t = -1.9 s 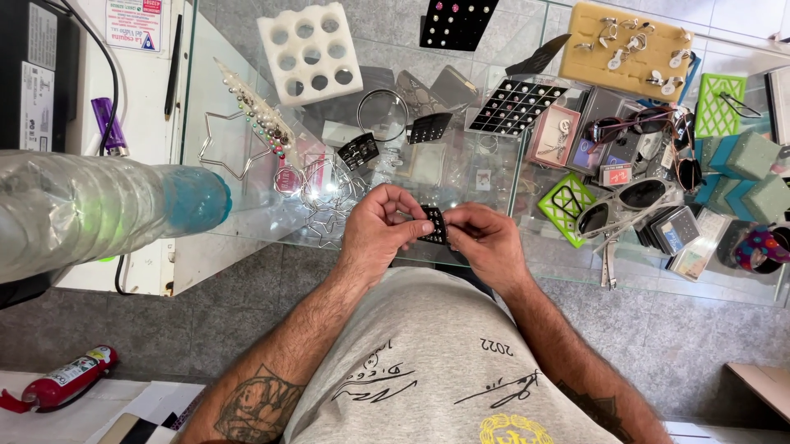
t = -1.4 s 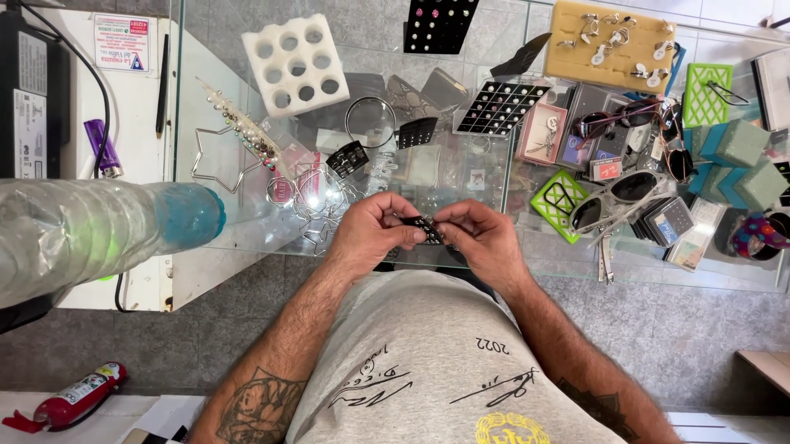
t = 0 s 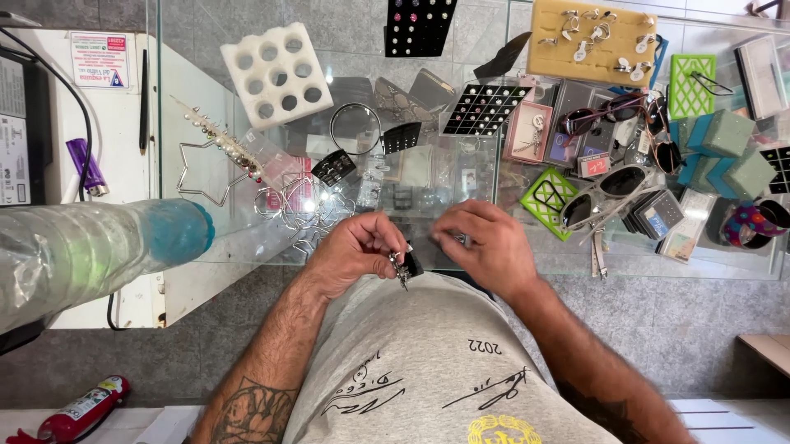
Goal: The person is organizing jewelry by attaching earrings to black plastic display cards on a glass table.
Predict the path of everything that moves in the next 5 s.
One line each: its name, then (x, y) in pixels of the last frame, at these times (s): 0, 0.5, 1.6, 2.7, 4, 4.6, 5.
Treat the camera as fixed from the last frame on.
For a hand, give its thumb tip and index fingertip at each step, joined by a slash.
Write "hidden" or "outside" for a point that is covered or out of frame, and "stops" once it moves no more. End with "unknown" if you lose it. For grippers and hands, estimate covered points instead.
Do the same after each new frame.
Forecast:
small black earring display card: (406, 265) (402, 281) (405, 272) (406, 282) (416, 234) stops
left hand: (404, 276)/(399, 247) (408, 292)/(399, 256) (412, 281)/(398, 254) (410, 289)/(399, 259) (410, 247)/(403, 215) (371, 223)/(374, 215) (387, 202)/(383, 189)
right hand: (440, 230)/(438, 231) (407, 270)/(407, 264) (409, 270)/(412, 268) (406, 268)/(408, 277) (387, 174)/(377, 169) (377, 176)/(374, 177) (387, 190)/(391, 186)

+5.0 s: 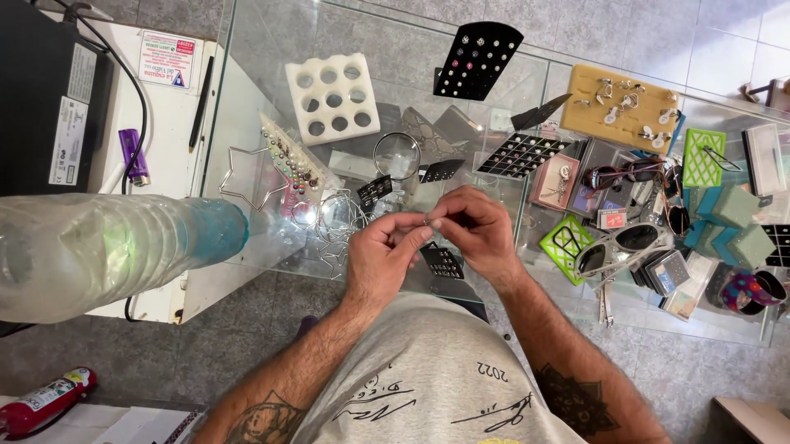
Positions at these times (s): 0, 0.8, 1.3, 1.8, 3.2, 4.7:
small black earring display card: (442, 261) (442, 261) (442, 261) (443, 263) (446, 271) (448, 324)
left hand: (426, 229)/(423, 217) (400, 235)/(397, 226) (399, 246)/(397, 241) (424, 266)/(423, 261) (435, 271)/(432, 264) (447, 308)/(440, 300)
right hand: (428, 219)/(432, 216) (421, 200)/(419, 195) (416, 198)/(416, 198) (465, 256)/(459, 251) (466, 263)/(462, 260) (450, 303)/(451, 298)

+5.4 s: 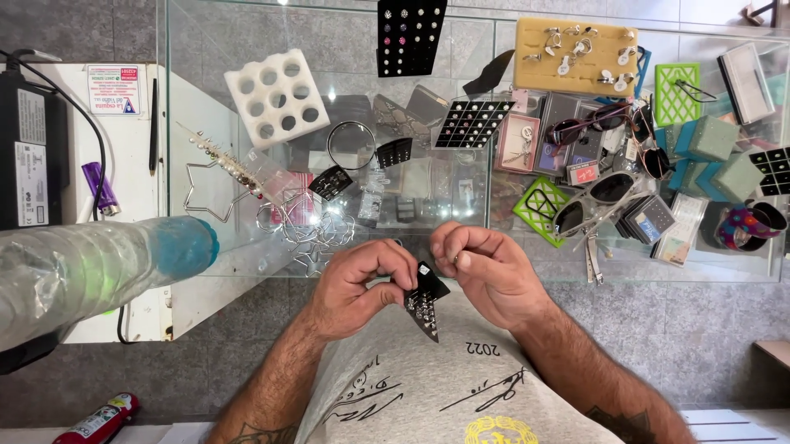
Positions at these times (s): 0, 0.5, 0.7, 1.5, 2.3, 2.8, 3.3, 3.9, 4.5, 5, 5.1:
small black earring display card: (425, 300) (496, 307) (506, 317) (482, 318) (472, 319) (465, 325) (466, 333) (464, 338) (441, 255) (421, 244) (418, 244)
left hand: (414, 293)/(410, 285) (497, 302)/(489, 293) (516, 312)/(504, 301) (488, 300)/(478, 289) (470, 299)/(463, 290) (461, 302)/(450, 290) (466, 312)/(454, 297) (467, 318)/(453, 302) (438, 239)/(438, 233) (418, 233)/(415, 225) (411, 234)/(409, 223)
right hand: (456, 257)/(453, 260) (511, 282)/(509, 278) (513, 301)/(513, 291) (484, 302)/(487, 290) (466, 307)/(472, 295) (467, 300)/(470, 303) (474, 313)/(478, 313) (469, 310)/(474, 314) (460, 241)/(458, 236) (425, 208)/(418, 200) (404, 199)/(398, 195)

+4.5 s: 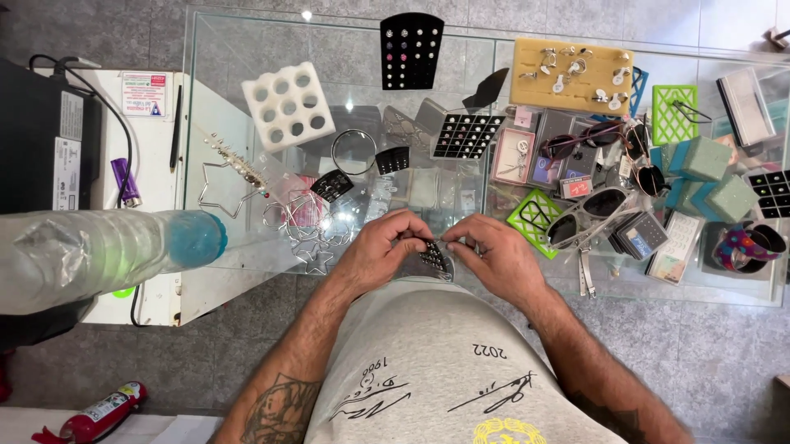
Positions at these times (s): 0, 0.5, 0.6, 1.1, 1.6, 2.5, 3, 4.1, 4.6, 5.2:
small black earring display card: (433, 257) (415, 246) (412, 245) stops
left hand: (428, 240)/(429, 234) (410, 234)/(409, 226) (404, 234)/(403, 224) (357, 234)/(355, 229) (355, 212)/(350, 198) (366, 205)/(362, 206) (374, 251)/(369, 242) (381, 256)/(377, 243) (398, 254)/(392, 245) (401, 250)/(389, 238)
right hand: (450, 243)/(447, 238) (419, 210)/(413, 203) (400, 201)/(394, 197) (359, 197)/(359, 192) (385, 194)/(385, 197) (438, 221)/(441, 219) (433, 229)/(432, 220) (431, 234)/(425, 230) (429, 235)/(424, 232) (425, 235)/(418, 234)

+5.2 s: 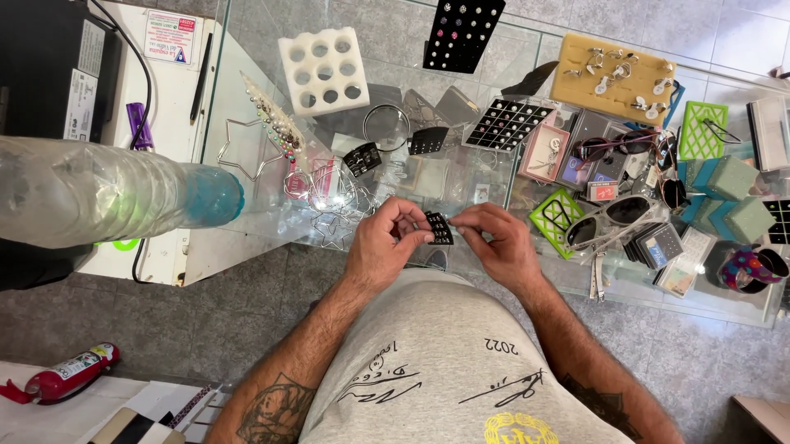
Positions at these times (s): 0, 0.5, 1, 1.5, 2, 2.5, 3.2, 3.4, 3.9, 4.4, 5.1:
small black earring display card: (438, 228) (435, 230) (433, 230) (429, 233) (425, 290) (431, 297) (438, 296) (438, 296) (443, 297) (440, 300) (437, 295)
left hand: (433, 235)/(422, 221) (433, 232)/(422, 217) (433, 226)/(423, 209) (428, 235)/(426, 199) (432, 276)/(441, 232) (432, 284)/(447, 233) (440, 287)/(451, 235) (441, 287)/(452, 234) (445, 287)/(455, 235) (446, 290)/(455, 237) (433, 277)/(452, 235)
right hand: (457, 223)/(451, 221) (450, 228)/(451, 240) (450, 225)/(453, 239) (453, 227)/(446, 230) (448, 267)/(461, 273) (445, 279)/(464, 285) (449, 282)/(453, 286) (449, 280)/(451, 283) (455, 279)/(462, 282) (455, 281)/(462, 285) (456, 270)/(458, 282)

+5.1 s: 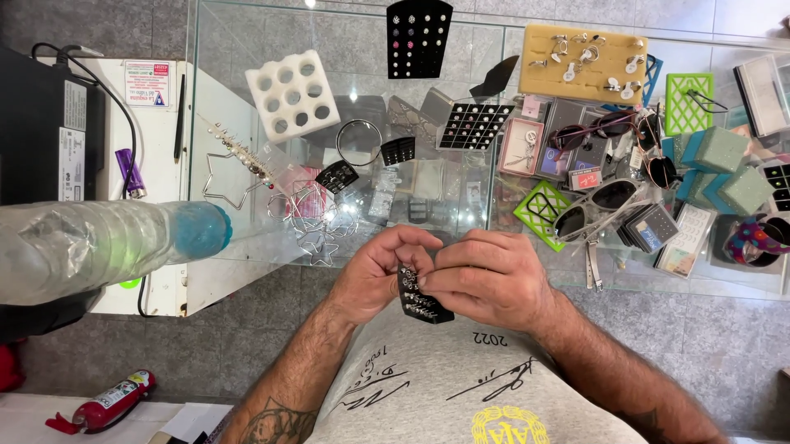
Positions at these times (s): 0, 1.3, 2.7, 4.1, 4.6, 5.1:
small black earring display card: (421, 298) (426, 288) (434, 246) (439, 266) stops
left hand: (412, 281)/(431, 236) (420, 287)/(431, 231) (411, 230)/(416, 224) (418, 240)/(422, 230) (422, 247)/(424, 237) (421, 246)/(431, 239)
right hand: (422, 274)/(426, 286) (434, 267)/(436, 272) (456, 235)/(456, 235) (454, 246)/(455, 247) (450, 249)/(452, 251) (448, 250)/(448, 251)

